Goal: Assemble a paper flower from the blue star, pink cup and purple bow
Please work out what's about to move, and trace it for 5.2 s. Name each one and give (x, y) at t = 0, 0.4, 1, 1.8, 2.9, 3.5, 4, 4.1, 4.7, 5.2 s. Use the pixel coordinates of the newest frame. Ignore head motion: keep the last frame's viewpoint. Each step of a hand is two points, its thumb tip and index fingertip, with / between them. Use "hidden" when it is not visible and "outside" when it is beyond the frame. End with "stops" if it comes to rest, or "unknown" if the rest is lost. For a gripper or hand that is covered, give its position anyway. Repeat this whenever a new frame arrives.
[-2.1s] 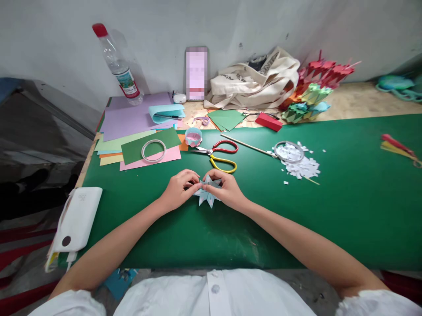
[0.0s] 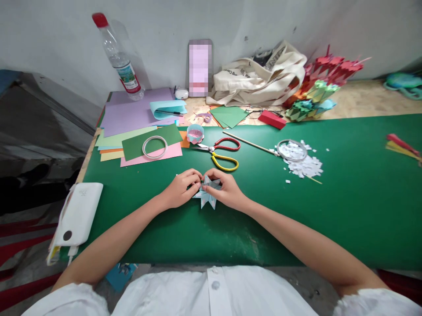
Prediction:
right hand: (203, 186)/(203, 183) (202, 187)/(203, 183) (202, 186)/(203, 183) (203, 186)/(203, 183) (204, 186)/(204, 183) (203, 185)/(204, 181) (203, 183)/(207, 180) (203, 183)/(205, 180) (203, 183)/(206, 185) (206, 178)/(208, 180)

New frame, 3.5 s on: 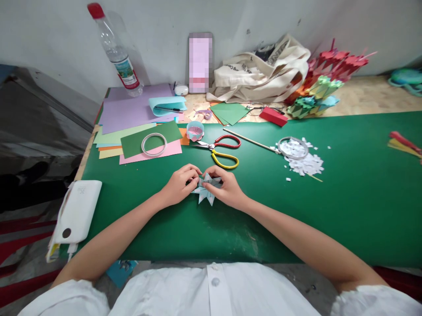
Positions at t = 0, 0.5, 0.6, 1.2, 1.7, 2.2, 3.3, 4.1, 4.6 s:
left hand: (198, 178)/(197, 186) (200, 178)/(196, 180) (201, 179)/(196, 181) (206, 182)/(203, 184) (205, 181)/(201, 180) (204, 182)/(202, 185) (204, 185)/(204, 188) (206, 187)/(205, 190) (206, 188)/(206, 190)
right hand: (203, 183)/(204, 179) (203, 181)/(206, 177) (203, 181)/(205, 178) (203, 181)/(205, 183) (206, 176)/(208, 178) (208, 177)/(208, 182) (207, 183)/(207, 187) stops

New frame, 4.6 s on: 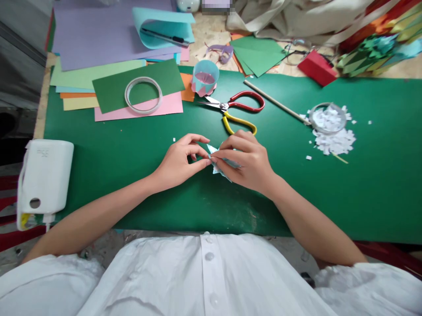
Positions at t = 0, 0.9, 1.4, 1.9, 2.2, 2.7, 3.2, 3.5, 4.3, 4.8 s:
light blue paper star: (218, 162) (219, 163) (219, 160) (221, 159) (219, 157) (216, 154) (219, 162) (217, 166) (215, 175) (218, 170)
left hand: (210, 161)/(209, 163) (210, 162)/(208, 164) (210, 161)/(208, 163) (211, 160)/(209, 162) (207, 154)/(204, 154) (208, 151)/(200, 149) (210, 156)/(202, 154) (211, 158)/(204, 157) (211, 162)/(206, 164) (210, 162)/(206, 164)
right hand: (213, 156)/(212, 160) (215, 156)/(214, 161) (215, 156)/(214, 162) (219, 154)/(220, 160) (255, 125)/(252, 134) (334, 122)/(341, 110) (306, 107)/(304, 104) (216, 162)/(218, 146) (212, 170)/(210, 154) (213, 158)/(217, 157)

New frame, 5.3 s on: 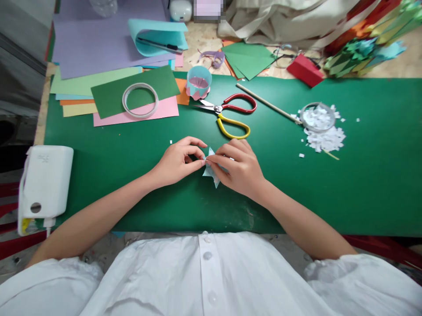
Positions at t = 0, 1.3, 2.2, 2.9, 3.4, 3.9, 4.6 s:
left hand: (205, 162)/(203, 164) (207, 162)/(204, 163) (200, 155)/(196, 152) (205, 158)/(198, 152) (207, 158)/(204, 160) (207, 160)/(201, 161) (208, 161)/(207, 161)
right hand: (208, 159)/(210, 162) (214, 156)/(211, 161) (317, 102)/(319, 106) (211, 156)/(213, 142) (209, 165)/(207, 150) (213, 153)/(217, 147) (210, 155)/(209, 160)

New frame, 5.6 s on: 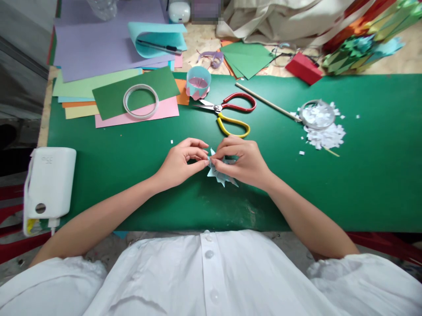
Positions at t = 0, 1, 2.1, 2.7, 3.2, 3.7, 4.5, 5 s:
light blue paper star: (220, 168) (220, 169) (214, 164) (214, 163) (215, 157) (216, 165) stops
left hand: (210, 163)/(209, 164) (210, 163)/(209, 163) (204, 157)/(201, 158) (205, 156)/(200, 156) (208, 152)/(201, 151) (210, 156)/(205, 154) (209, 159)/(205, 158) (207, 161)/(206, 161)
right hand: (212, 159)/(211, 164) (214, 158)/(212, 163) (317, 102)/(322, 97) (316, 108)/(327, 96) (215, 150)/(217, 141) (210, 159)/(210, 155) (210, 155)/(210, 155) (210, 153)/(209, 159)

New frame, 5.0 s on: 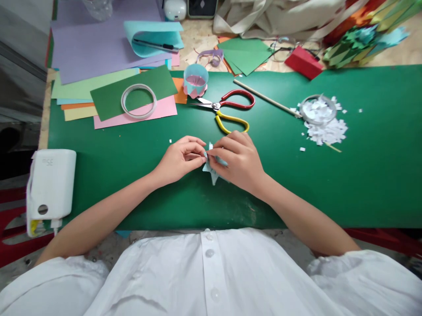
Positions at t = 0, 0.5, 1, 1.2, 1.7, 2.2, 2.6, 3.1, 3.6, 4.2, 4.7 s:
light blue paper star: (214, 163) (213, 162) (215, 165) (214, 164) (214, 163) (211, 159) (210, 157) (213, 152) (212, 164) stops
left hand: (206, 160)/(205, 159) (207, 159)/(205, 159) (206, 160)/(205, 160) (206, 158)/(204, 158) (206, 158)/(205, 158) (202, 152)/(199, 151) (199, 149)/(193, 149) (201, 149)/(191, 149) (204, 149)/(202, 151) (207, 158)/(203, 157) (206, 157)/(202, 157)
right hand: (209, 152)/(208, 158) (208, 155)/(207, 158) (210, 154)/(207, 156) (209, 152)/(209, 154) (213, 152)/(213, 161) (314, 105)/(314, 103) (313, 118)/(323, 114) (242, 121)/(247, 113) (209, 156)/(212, 139) (208, 154)/(211, 142) (208, 152)/(211, 155)

